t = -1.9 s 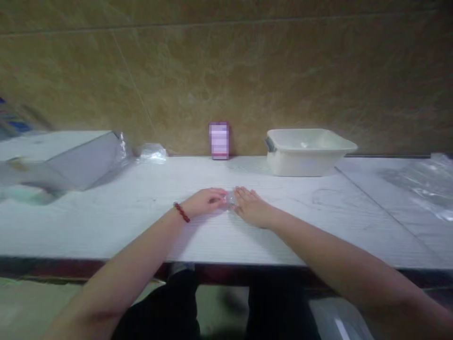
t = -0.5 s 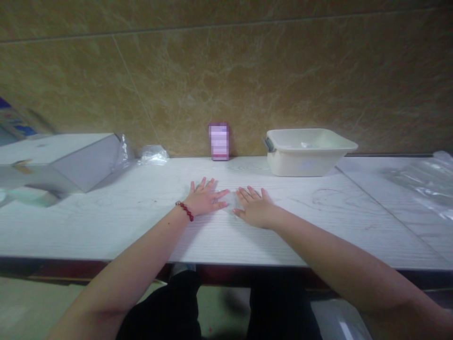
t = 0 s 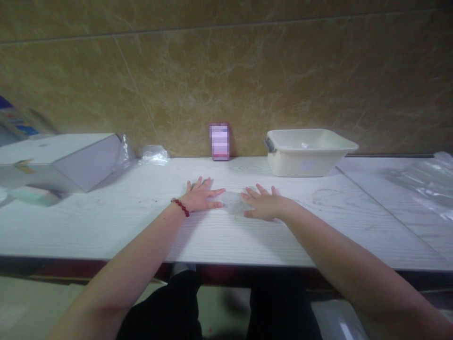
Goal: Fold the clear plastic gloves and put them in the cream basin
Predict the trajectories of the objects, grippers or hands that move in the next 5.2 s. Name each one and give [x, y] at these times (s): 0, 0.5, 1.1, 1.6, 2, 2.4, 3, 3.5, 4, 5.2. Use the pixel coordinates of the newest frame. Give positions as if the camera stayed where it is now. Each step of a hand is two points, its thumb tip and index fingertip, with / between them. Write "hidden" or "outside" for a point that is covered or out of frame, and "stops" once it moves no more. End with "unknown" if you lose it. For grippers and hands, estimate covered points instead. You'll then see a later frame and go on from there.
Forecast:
clear plastic glove: [233, 201] [236, 203] [237, 203] [235, 204] [235, 203] [237, 204] [237, 205] [245, 171] [310, 111] [286, 140]
right hand: [243, 215]/[241, 194] [255, 220]/[246, 196] [256, 200]/[260, 201] [243, 204]/[244, 194] [244, 207]/[244, 193] [246, 205]/[241, 195] [242, 201]/[239, 197] [246, 168]/[246, 169] [311, 105]/[313, 106] [288, 144]/[291, 143]

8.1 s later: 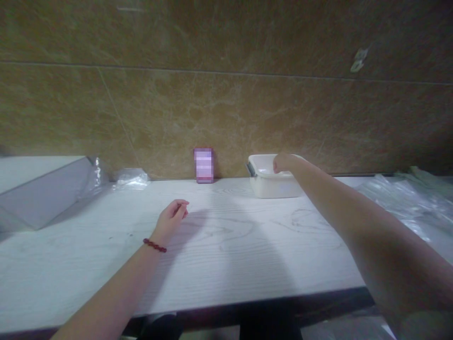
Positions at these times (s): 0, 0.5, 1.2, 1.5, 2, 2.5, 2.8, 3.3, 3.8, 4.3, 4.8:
clear plastic glove: [131, 179] [131, 179] [131, 179] [131, 179] [131, 179] [131, 180] [132, 179] [129, 180] [121, 183] [111, 186] [131, 183]
left hand: [187, 205]/[188, 205] [184, 205]/[186, 204] [178, 203]/[182, 200] [165, 190]/[167, 190] [142, 192]/[137, 191] [151, 186]/[142, 186] [150, 185]/[141, 186] [140, 186]/[137, 186] unknown
right hand: [272, 167]/[272, 167] [264, 175]/[264, 176] [234, 205]/[232, 207] stops

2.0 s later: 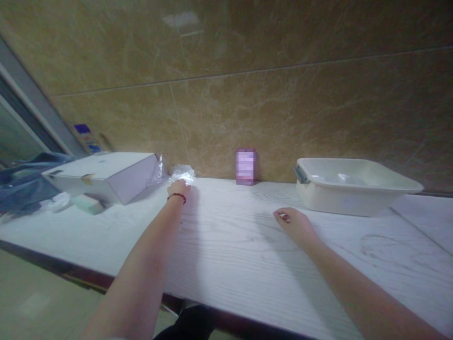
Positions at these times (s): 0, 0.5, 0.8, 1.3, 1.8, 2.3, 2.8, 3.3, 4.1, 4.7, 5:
clear plastic glove: [183, 175] [183, 175] [183, 174] [181, 175] [176, 176] [169, 179] [185, 177] [235, 186] [263, 231] [263, 227] [266, 226]
right hand: [276, 214]/[275, 216] [275, 215]/[274, 216] [276, 215]/[274, 216] [276, 215]/[274, 216] [276, 215]/[274, 216] [277, 214]/[275, 215] [278, 214]/[276, 215] [278, 211]/[275, 210] [284, 209]/[268, 208] [275, 212]/[271, 212] [280, 208]/[274, 210]

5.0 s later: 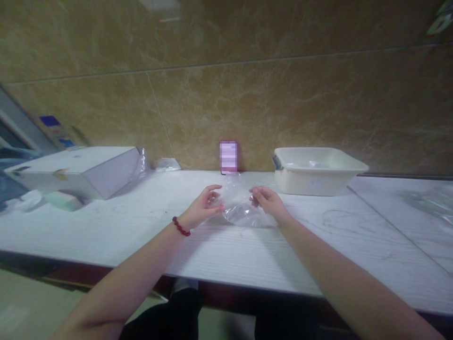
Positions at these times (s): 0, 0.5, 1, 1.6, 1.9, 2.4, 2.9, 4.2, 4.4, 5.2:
clear plastic glove: [241, 205] [241, 223] [230, 233] [241, 229] [242, 236] [236, 232] [228, 243] [230, 229] [229, 213] [234, 172]
left hand: [225, 208]/[221, 188] [217, 197]/[221, 189] [223, 200]/[221, 204] [223, 218]/[222, 204] [227, 215]/[226, 202] [222, 200]/[219, 203] [222, 202]/[224, 206] [219, 188]/[222, 190] [222, 176]/[221, 177] [215, 174]/[215, 170]
right hand: [253, 189]/[250, 193] [256, 187]/[251, 191] [258, 186]/[251, 189] [264, 184]/[260, 188] [257, 188]/[254, 193] [255, 191]/[256, 184] [243, 218]/[235, 217] [254, 181]/[255, 185] [250, 172]/[252, 174] [257, 171]/[253, 167]

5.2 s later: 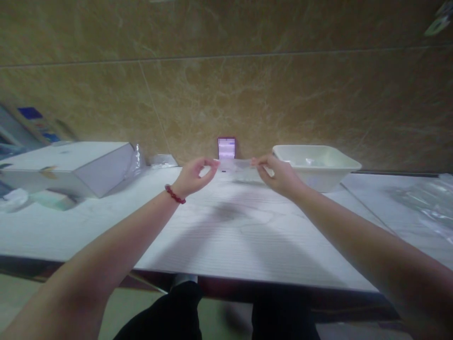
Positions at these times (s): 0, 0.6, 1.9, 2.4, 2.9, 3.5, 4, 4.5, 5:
clear plastic glove: [235, 171] [231, 208] [238, 217] [236, 215] [239, 220] [238, 217] [237, 216] [231, 216] [237, 216]
left hand: [216, 173]/[216, 169] [220, 235]/[228, 232] [236, 270]/[242, 238] [245, 263]/[246, 233] [247, 298]/[252, 244] unknown
right hand: [258, 171]/[254, 166] [254, 234]/[245, 233] [269, 236]/[261, 238] [248, 216]/[242, 217] [236, 230]/[226, 219] [243, 207]/[237, 193] [252, 194]/[249, 183] [235, 228]/[232, 207] [257, 217]/[255, 198]

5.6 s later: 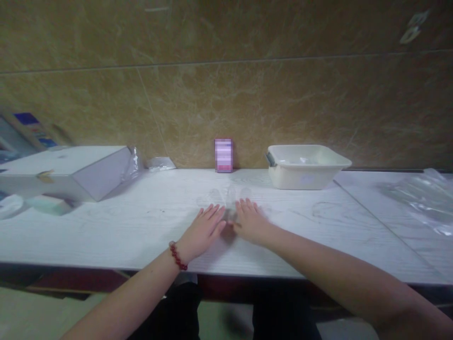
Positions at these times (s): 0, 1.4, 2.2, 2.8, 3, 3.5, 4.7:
clear plastic glove: [229, 213] [227, 213] [231, 219] [226, 217] [223, 218] [224, 215] [246, 212]
left hand: [226, 226]/[226, 210] [234, 195]/[237, 187] [229, 220]/[233, 206] [213, 207]/[217, 190] [207, 197]/[206, 185] [217, 222]/[220, 199] [239, 220]/[239, 206]
right hand: [230, 221]/[237, 202] [224, 229]/[232, 209] [230, 226]/[237, 206] [227, 231]/[237, 209] unknown

